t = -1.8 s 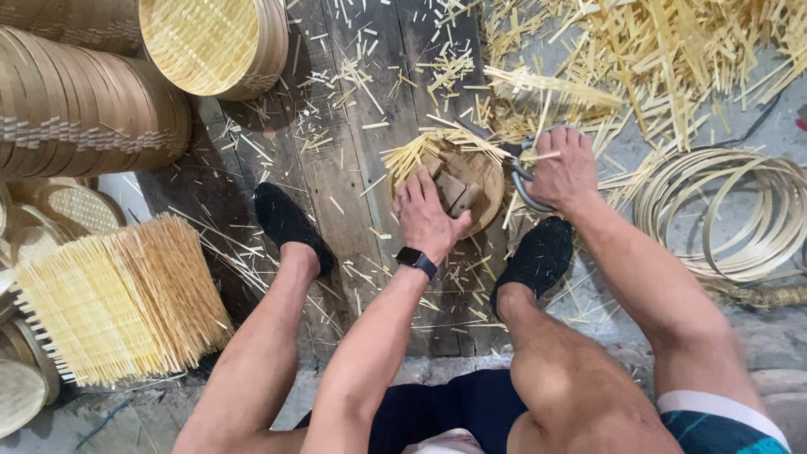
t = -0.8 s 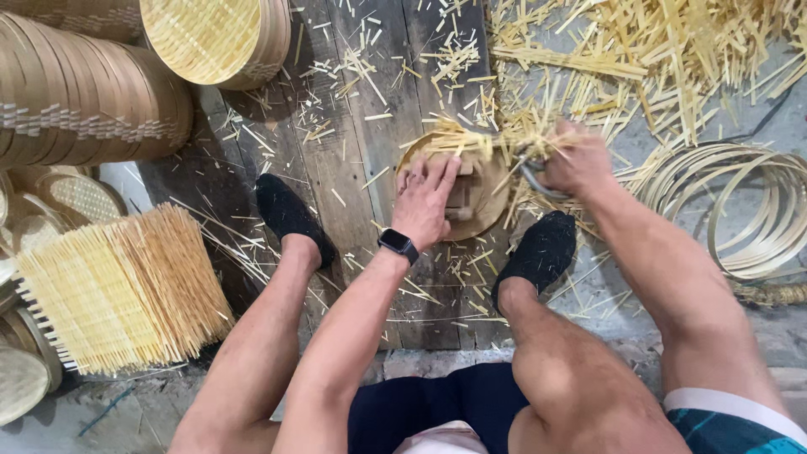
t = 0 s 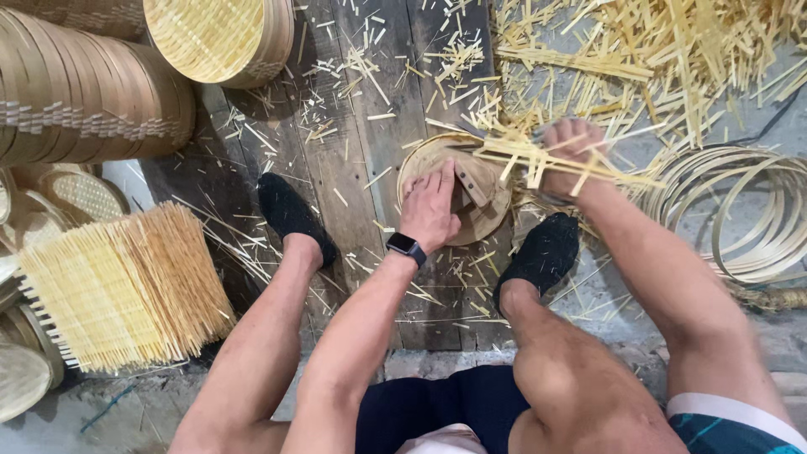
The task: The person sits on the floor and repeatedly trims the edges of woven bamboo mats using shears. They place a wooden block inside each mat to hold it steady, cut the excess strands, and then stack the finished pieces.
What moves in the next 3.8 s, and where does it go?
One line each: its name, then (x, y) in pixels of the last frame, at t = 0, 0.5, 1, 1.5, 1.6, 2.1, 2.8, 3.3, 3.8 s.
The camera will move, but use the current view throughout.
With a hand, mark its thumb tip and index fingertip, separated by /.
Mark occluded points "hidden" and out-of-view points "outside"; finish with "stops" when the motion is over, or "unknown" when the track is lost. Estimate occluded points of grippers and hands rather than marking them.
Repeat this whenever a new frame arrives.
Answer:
large metal shears: (514, 151) (511, 157) (507, 158) (589, 109) (621, 90) (604, 105) stops
round woven bamboo tray: (454, 187) (453, 187) (451, 189) (451, 191) (451, 190) (456, 198) (465, 166) (459, 178) (455, 167)
left hand: (451, 219)/(445, 157) (487, 203)/(455, 167) (480, 216)/(465, 171) (476, 222)/(467, 178) (476, 212)/(469, 175) (440, 166)/(435, 155) (462, 171)/(458, 151) (418, 204)/(427, 182) (449, 179)/(452, 153)
right hand: (544, 155)/(565, 159) (534, 167)/(552, 142) (538, 162)/(557, 147) (579, 135)/(606, 128) (581, 136)/(625, 125) (484, 176)/(497, 141) (475, 179)/(477, 151) (482, 200)/(484, 151) (470, 189)/(470, 149)

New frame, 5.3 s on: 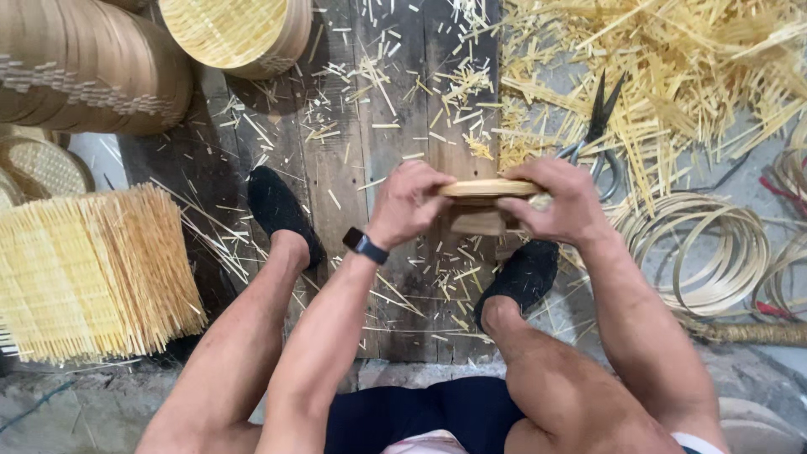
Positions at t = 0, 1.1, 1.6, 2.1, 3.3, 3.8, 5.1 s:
round wooden mold with block handle: (485, 206) (484, 206) (480, 194) (486, 170) hidden hidden (425, 218)
round woven bamboo tray: (488, 189) (486, 193) (482, 180) (467, 160) (452, 202) (456, 194) (397, 205)
left hand: (448, 197)/(453, 184) (452, 203)/(462, 186) (468, 190)/(471, 164) (476, 174)/(457, 123) (446, 187)/(423, 163) (452, 176)/(424, 148) (371, 193)/(387, 194)
right hand: (505, 203)/(511, 177) (501, 203)/(505, 173) (490, 188)/(500, 168) (482, 234)/(538, 180) (456, 202)/(483, 160) (462, 193)/(484, 146) (433, 257)/(444, 184)

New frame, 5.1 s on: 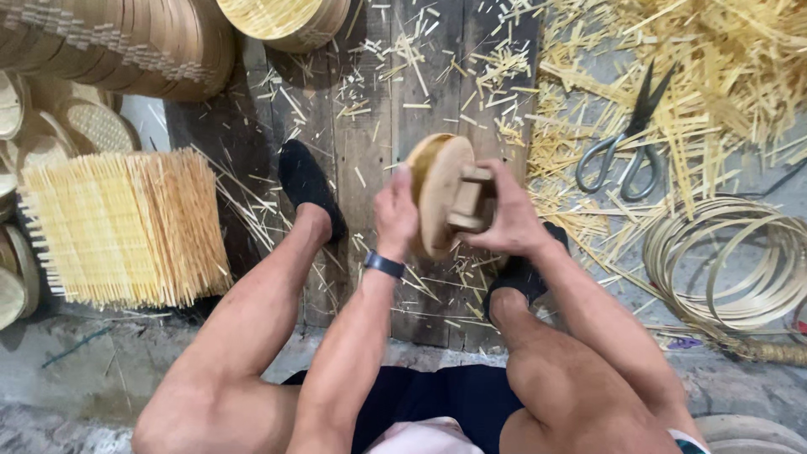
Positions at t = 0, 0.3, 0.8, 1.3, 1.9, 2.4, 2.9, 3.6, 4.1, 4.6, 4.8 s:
round wooden mold with block handle: (454, 197) (554, 141) (570, 149) (562, 157) (572, 159) (583, 168) (472, 160) (485, 151) (487, 151) hidden hidden
square woven bamboo mat: (86, 231) (86, 231) (86, 231) (86, 231) (86, 231) (86, 231) (86, 231) (108, 244) (47, 212) (459, 167) (472, 164)
left hand: (402, 169)/(416, 172) (354, 170)/(377, 169) (419, 224)/(417, 234) (454, 224)/(456, 226) (439, 226)/(444, 231) (488, 102)/(496, 111) (421, 149)/(418, 145) (165, 241)/(131, 243) (59, 235)/(60, 256) (440, 238)/(436, 227) (447, 226)/(447, 220)
right hand: (459, 237)/(475, 164) (547, 194)/(604, 122) (566, 189)/(612, 139) (558, 196)/(601, 148) (568, 196)/(613, 148) (587, 204)/(630, 151) (517, 171)/(514, 174) (531, 191)/(518, 193) (539, 194)/(528, 194) (556, 163)/(535, 156) (523, 169)/(529, 155)

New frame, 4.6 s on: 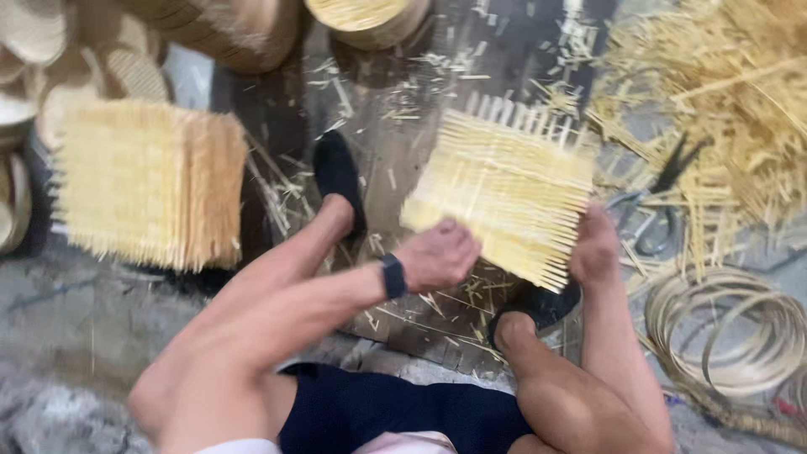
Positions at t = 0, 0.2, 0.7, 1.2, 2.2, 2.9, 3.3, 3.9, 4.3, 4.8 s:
square woven bamboo mat: (502, 192) (507, 193) (504, 191) (501, 184) (521, 176) stops
thin bamboo hoop: hidden hidden hidden hidden (802, 238) (616, 157) (581, 225) (558, 207) (569, 217) (517, 170)
left hand: (467, 256)/(466, 244) (469, 247)/(471, 240) (443, 186)/(438, 178) (441, 188)/(438, 179) (583, 162)/(611, 161) (605, 283)/(578, 268) (487, 148)/(507, 172) (455, 157)/(464, 188) (468, 170)/(471, 201) (454, 155)/(453, 135)
right hand: (589, 210)/(568, 199) (552, 209)/(559, 197) (550, 207)/(560, 197) (582, 213)/(608, 203) outside (784, 173)/(703, 183) (746, 183)/(706, 235) (705, 196)/(657, 225) (718, 186)/(695, 229) (582, 180)/(593, 166)

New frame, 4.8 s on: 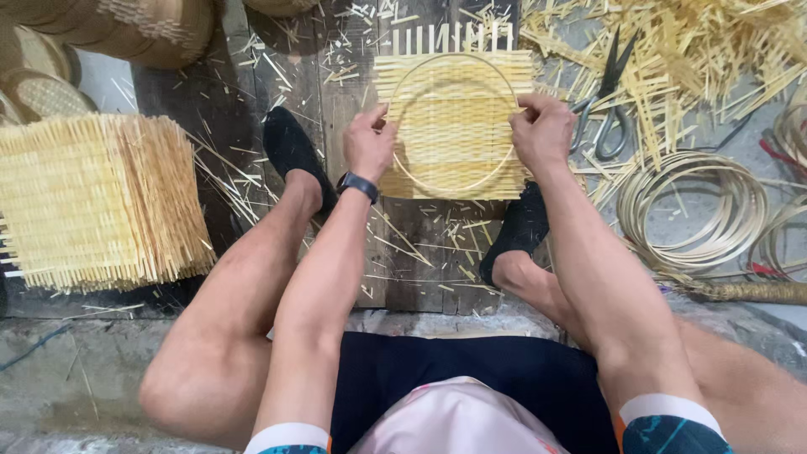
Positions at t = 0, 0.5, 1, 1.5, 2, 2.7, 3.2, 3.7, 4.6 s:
square woven bamboo mat: (454, 121) (454, 121) (454, 121) (454, 121) (446, 125) (450, 119) (450, 130) (451, 134) (441, 137)
thin bamboo hoop: (455, 124) (449, 127) (452, 128) (454, 128) (445, 131) (444, 124) (451, 126) (452, 131) (441, 135)
left hand: (391, 123)/(386, 103) (390, 134)/(392, 118) (393, 134)/(388, 123) (396, 137)/(392, 126) (399, 97)/(387, 87) (439, 64)/(435, 65) (442, 56)/(434, 75) (442, 60)/(429, 76) (398, 98)/(392, 126)
right hand: (516, 118)/(522, 103) (506, 119)/(514, 107) (508, 119)/(516, 109) (511, 121)/(520, 112) (466, 147)/(476, 102) (443, 121)/(440, 94) (462, 65)/(457, 66) (482, 72)/(479, 99) (420, 60)/(452, 92)

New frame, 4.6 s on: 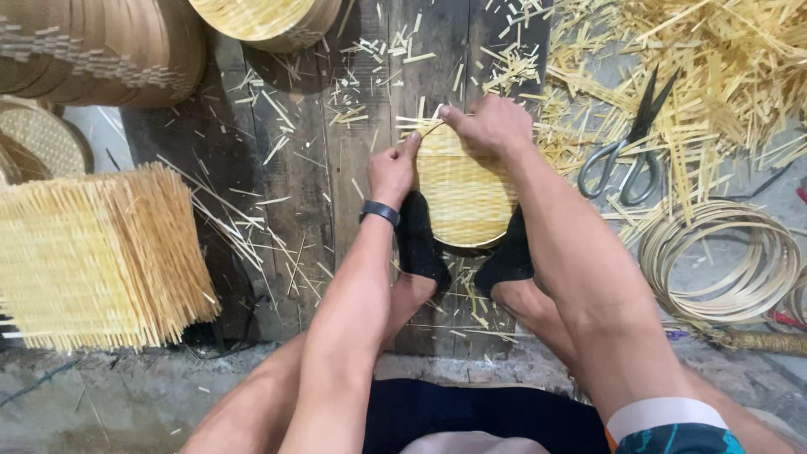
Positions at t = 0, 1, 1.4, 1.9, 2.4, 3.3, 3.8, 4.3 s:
large metal shears: (630, 141) (630, 141) (630, 141) (630, 141) (630, 141) (627, 159) (656, 171) (607, 194)
round wooden mold with block handle: hidden (524, 213) (511, 213) (513, 161) (535, 164) (496, 167) (494, 181) (496, 178)
square woven bamboo mat: (463, 180) (510, 233) (509, 213) (514, 152) (538, 155) (502, 165) (499, 182) (501, 180)
thin bamboo hoop: (463, 182) (494, 202) (510, 212) (515, 157) (538, 158) (497, 166) (494, 181) (498, 179)
left hand: (416, 139)/(409, 163) (507, 257)/(526, 254) (450, 233)/(458, 234) (375, 137)/(374, 135) (392, 139)/(388, 128) (502, 193)/(456, 139) (486, 223)/(495, 149) (502, 219)/(493, 146)
right hand: (441, 109)/(476, 137) (705, 290)/(713, 281) (529, 239)/(545, 193) (500, 204)/(514, 133) (494, 202)/(558, 133) (602, 192)/(617, 189) (617, 201)/(613, 213) (585, 217)/(598, 211)

